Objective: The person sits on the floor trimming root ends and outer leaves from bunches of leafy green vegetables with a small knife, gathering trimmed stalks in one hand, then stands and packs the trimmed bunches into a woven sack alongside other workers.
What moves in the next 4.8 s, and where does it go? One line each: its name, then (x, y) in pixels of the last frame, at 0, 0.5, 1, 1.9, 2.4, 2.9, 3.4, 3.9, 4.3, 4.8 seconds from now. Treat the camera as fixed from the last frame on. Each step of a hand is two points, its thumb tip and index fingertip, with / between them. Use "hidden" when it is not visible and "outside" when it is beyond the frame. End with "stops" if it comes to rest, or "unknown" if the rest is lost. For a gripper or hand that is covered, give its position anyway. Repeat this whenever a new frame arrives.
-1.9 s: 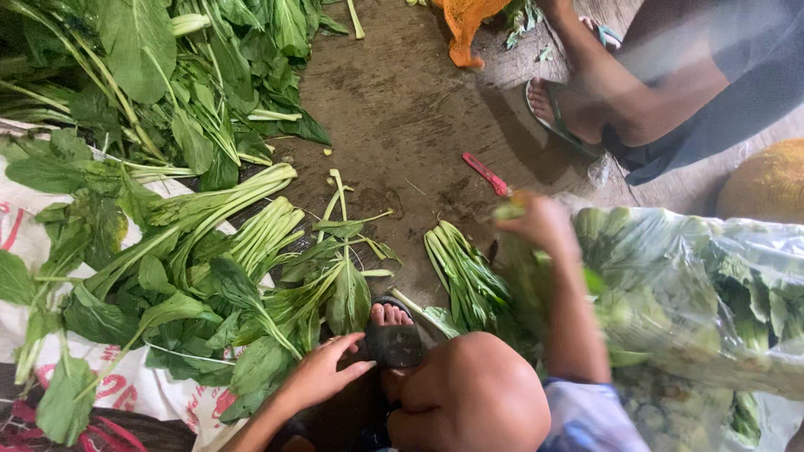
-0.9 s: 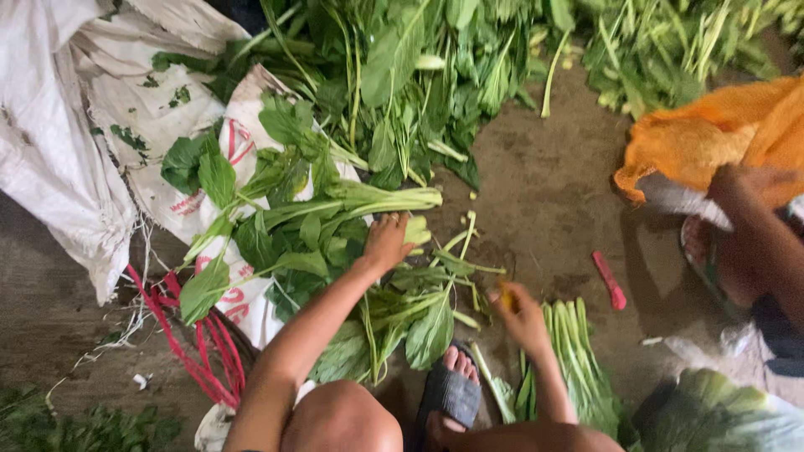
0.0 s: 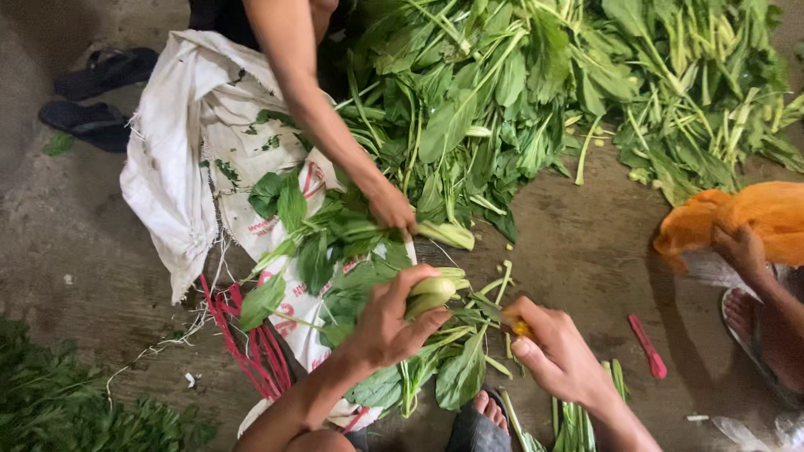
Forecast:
small knife with yellow handle: (505, 320) (469, 320) (506, 313) (697, 325) (625, 336) (586, 336) (509, 333) (489, 333) (513, 330) (504, 336)
bunch of leafy greens with pale stalks: (396, 301) (413, 317) (420, 313) (557, 357) (558, 377) (549, 375) (500, 352) (493, 351) (499, 346) (481, 371)
loose outer leaves with thin stems: hidden hidden hidden (284, 280) (272, 304) stops
left hand: (446, 313)/(436, 272) (455, 329)/(448, 293) (430, 316)/(452, 278) (288, 256)/(296, 237) (449, 289)/(441, 260) (442, 306)/(441, 293) (451, 314)/(453, 295) (464, 334)/(469, 312) (454, 333)/(461, 319) (466, 339)/(480, 328)
right hand: (512, 337)/(511, 326) (475, 339)/(505, 326) (507, 311)/(512, 323) (671, 338)/(647, 336) (571, 353)/(579, 347) (544, 352)/(553, 349) (492, 344)/(507, 332) (487, 356)/(497, 334) (489, 344)/(500, 333) (471, 359)/(468, 344)

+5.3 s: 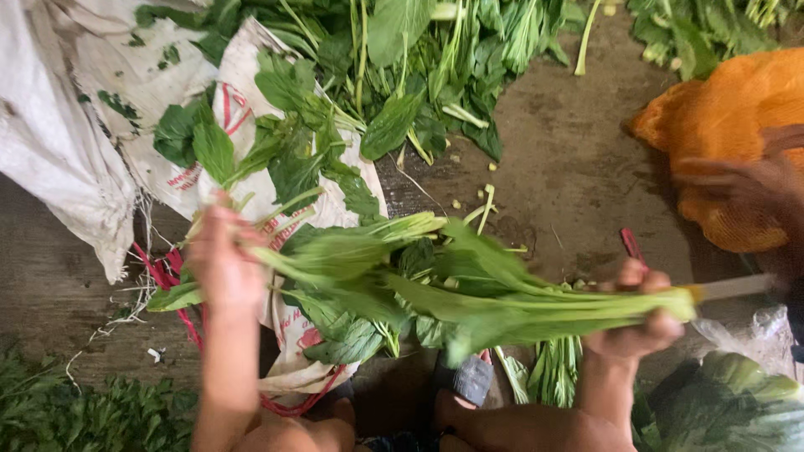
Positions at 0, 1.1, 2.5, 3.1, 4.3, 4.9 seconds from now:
small knife with yellow handle: (703, 291) (481, 280) (458, 271) (486, 266) (528, 287) (474, 284)
bunch of leafy greens with pale stalks: (553, 311) (469, 295) (452, 291) (461, 316) (511, 301) (482, 306)
left hand: (224, 203)/(231, 199) (410, 248)/(404, 235) (418, 276)/(415, 261) (447, 295)/(450, 271) (401, 241)/(417, 227) (413, 275)/(435, 278)
right hand: (654, 320)/(640, 301) (457, 290)/(466, 270) (442, 291)/(450, 264) (447, 307)/(450, 288) (483, 299)/(496, 281) (461, 308)/(470, 274)

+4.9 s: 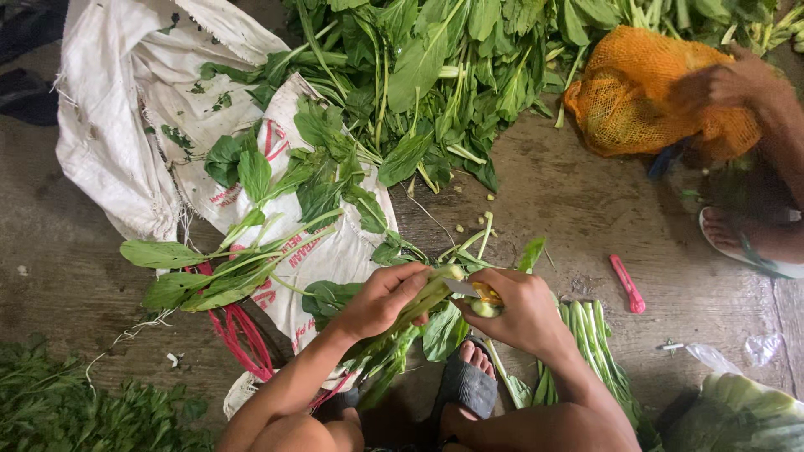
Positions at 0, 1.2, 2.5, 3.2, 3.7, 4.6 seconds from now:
small knife with yellow handle: (475, 290) (503, 288) (534, 270) (497, 280) (556, 282) (602, 328)
bunch of leafy greens with pale stalks: (482, 310) (490, 301) (479, 291) (464, 299) (496, 309) (576, 371)
left hand: (422, 278)/(441, 284) (423, 286)/(441, 285) (464, 345)/(444, 234) (464, 322)/(465, 271) (469, 358)/(471, 304) (432, 412)/(431, 384)
right hand: (464, 312)/(472, 281) (469, 309)/(472, 293) (472, 304)/(476, 271) (444, 325)/(459, 277) (494, 309)/(502, 288) (577, 339)/(602, 342)

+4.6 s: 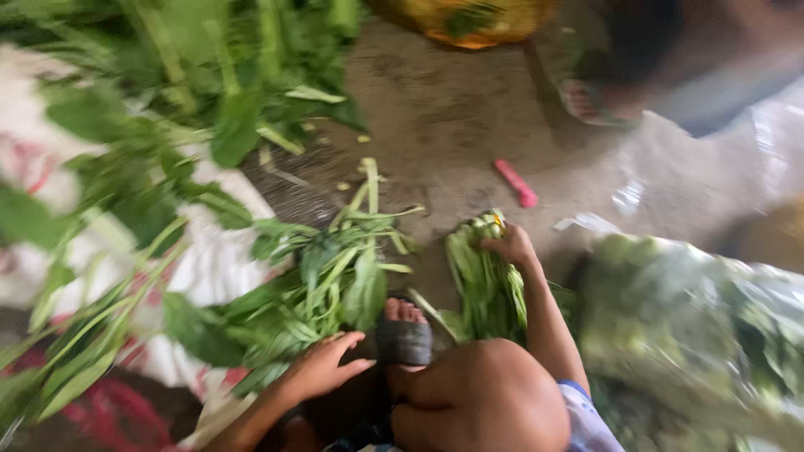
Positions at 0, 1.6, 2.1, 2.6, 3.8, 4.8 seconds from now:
small knife with yellow handle: (498, 221) hidden hidden hidden (371, 241) (336, 158)
white woven sack with red print: (126, 264) (126, 264) (126, 264) outside outside (72, 176)
bunch of leafy greens with pale stalks: (484, 270) hidden hidden hidden (479, 240) (479, 240)
heap of leaf and stem scraps: (308, 289) (230, 202) (98, 199) (124, 199) stops
left hand: (367, 363)/(360, 335) (177, 240)/(205, 195) (153, 248)/(78, 220) (84, 290)/(98, 291) outside outside/(69, 180)

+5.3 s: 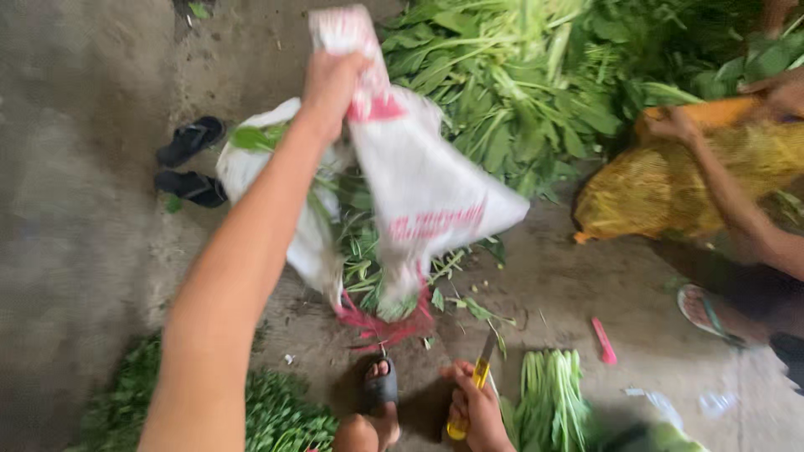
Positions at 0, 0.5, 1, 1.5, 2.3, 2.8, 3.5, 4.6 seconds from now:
small knife with yellow handle: (477, 377) outside (561, 441) outside outside outside outside outside
white woven sack with red print: (389, 188) (298, 118) outside outside outside outside outside outside
right hand: (463, 378)/(461, 369) outside/(534, 444) (572, 326)/(554, 322) (669, 293)/(641, 303) outside outside outside outside

